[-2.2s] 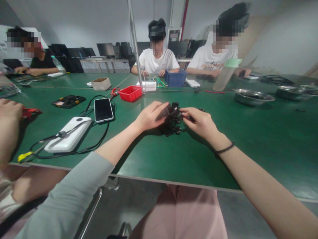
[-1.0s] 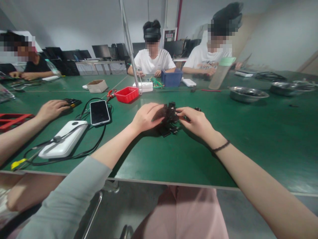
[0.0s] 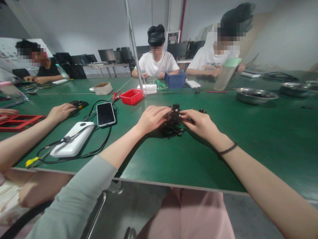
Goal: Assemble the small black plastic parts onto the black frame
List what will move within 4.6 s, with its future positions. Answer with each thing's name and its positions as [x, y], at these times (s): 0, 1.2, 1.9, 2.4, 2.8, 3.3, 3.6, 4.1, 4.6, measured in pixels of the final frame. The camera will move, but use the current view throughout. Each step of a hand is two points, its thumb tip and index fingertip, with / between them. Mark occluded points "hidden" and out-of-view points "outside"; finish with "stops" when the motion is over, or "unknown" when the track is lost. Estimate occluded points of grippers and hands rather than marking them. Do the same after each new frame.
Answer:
left hand: [167, 119]/[170, 110] [163, 116]/[170, 113] [162, 116]/[168, 114] [164, 117]/[169, 115] stops

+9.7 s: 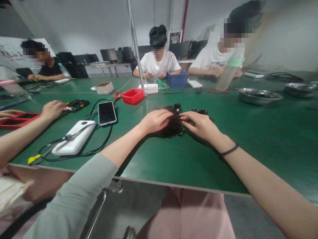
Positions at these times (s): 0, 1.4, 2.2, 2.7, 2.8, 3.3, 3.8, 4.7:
left hand: [167, 119]/[172, 115] [168, 120]/[173, 115] [168, 120]/[173, 115] [167, 120]/[173, 115] [167, 120]/[173, 115] [168, 121]/[174, 116] [168, 121]/[175, 117] [170, 126]/[177, 116]

